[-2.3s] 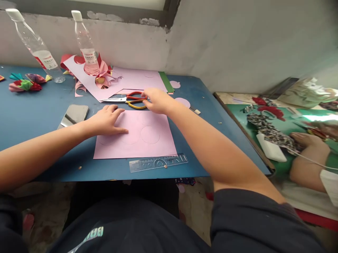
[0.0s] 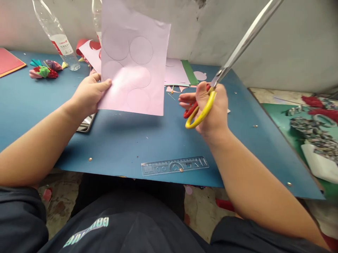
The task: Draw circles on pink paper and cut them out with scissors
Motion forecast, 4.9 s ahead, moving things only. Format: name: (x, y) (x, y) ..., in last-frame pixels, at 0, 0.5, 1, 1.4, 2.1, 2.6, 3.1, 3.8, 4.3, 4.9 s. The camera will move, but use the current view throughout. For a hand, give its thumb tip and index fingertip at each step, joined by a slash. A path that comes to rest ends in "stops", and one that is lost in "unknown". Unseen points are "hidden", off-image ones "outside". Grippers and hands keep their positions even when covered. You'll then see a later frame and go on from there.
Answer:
scissors with red and yellow handles: (215, 81) (205, 86) (196, 90) (167, 120) stops
pink paper sheet with drawn circles: (134, 65) (142, 95) (144, 99) (90, 36) (120, 56) (124, 73) (123, 82) (121, 78) (121, 79) (123, 82)
left hand: (121, 81)/(113, 78) (133, 103)/(125, 81) (142, 115)/(141, 98) (124, 79)/(96, 23) (131, 126)/(102, 72) (135, 127)/(140, 94) (136, 127)/(137, 96) (130, 118)/(143, 100) (130, 119)/(142, 102) (129, 119)/(137, 90)

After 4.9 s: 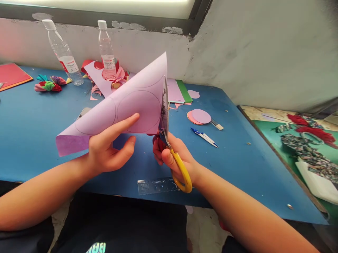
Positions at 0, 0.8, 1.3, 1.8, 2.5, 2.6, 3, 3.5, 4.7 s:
left hand: (128, 137)/(137, 114) (130, 144)/(130, 114) (130, 143)/(131, 113) (128, 141)/(130, 113) (126, 138)/(132, 110) (125, 137)/(133, 109) (124, 135)/(133, 111) (126, 135)/(131, 111) (128, 126)/(126, 104)
right hand: (160, 152)/(144, 137) (162, 150)/(147, 141) (163, 151)/(151, 145) (163, 152)/(146, 140) (161, 153)/(145, 142) (161, 152)/(145, 141) (161, 153)/(146, 143) (159, 152)/(147, 143) (157, 152)/(146, 146)

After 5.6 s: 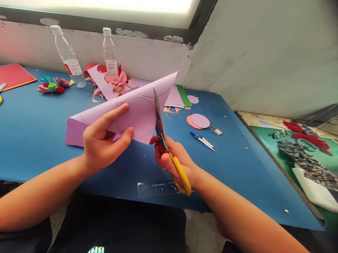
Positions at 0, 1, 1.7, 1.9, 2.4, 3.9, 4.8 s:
left hand: (129, 129)/(128, 103) (128, 127)/(123, 102) (131, 128)/(132, 110) (130, 128)/(130, 110) (131, 127)/(127, 108) (128, 126)/(131, 112) (127, 124)/(127, 104)

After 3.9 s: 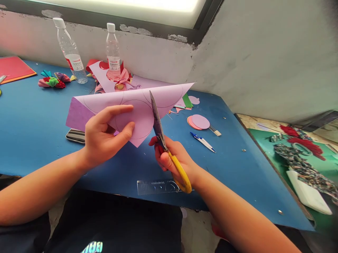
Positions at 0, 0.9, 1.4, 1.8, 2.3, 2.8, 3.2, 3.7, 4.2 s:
left hand: (130, 123)/(134, 109) (130, 121)/(130, 101) (129, 120)/(130, 100) (130, 118)/(129, 100) (130, 124)/(131, 103) (133, 120)/(131, 101) (130, 118)/(130, 101) (126, 121)/(133, 107) (128, 123)/(134, 110)

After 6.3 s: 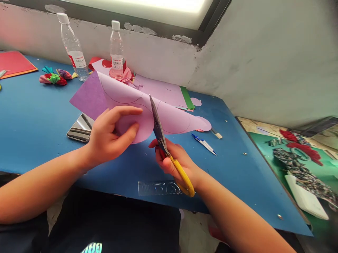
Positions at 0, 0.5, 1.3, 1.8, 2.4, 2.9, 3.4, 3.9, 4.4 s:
left hand: (132, 124)/(140, 113) (136, 122)/(142, 119) (135, 123)/(138, 118) (131, 121)/(137, 116) (131, 120)/(137, 118) (128, 118)/(134, 115) (128, 117)/(133, 115) (132, 122)/(140, 120) (132, 120)/(137, 112)
right hand: (156, 159)/(147, 152) (163, 158)/(148, 151) (161, 161)/(150, 154) (161, 159)/(150, 154) (161, 159)/(151, 155) (159, 159)/(151, 156) stops

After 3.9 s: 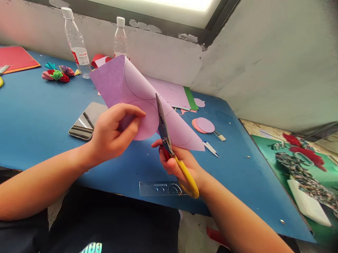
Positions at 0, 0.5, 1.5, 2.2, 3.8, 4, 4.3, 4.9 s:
pink paper sheet with drawn circles: (146, 102) (147, 101) (154, 108) (154, 107) hidden hidden (151, 110) (151, 119)
left hand: (136, 121)/(145, 119) (136, 119)/(141, 111) (135, 119)/(136, 108) (137, 118)/(136, 107) unknown
right hand: (161, 161)/(149, 148) (163, 162)/(150, 151) (164, 160)/(151, 152) (168, 160)/(152, 153) (181, 157)/(151, 157) (180, 156)/(151, 156) (166, 158)/(150, 152) (173, 161)/(141, 154)

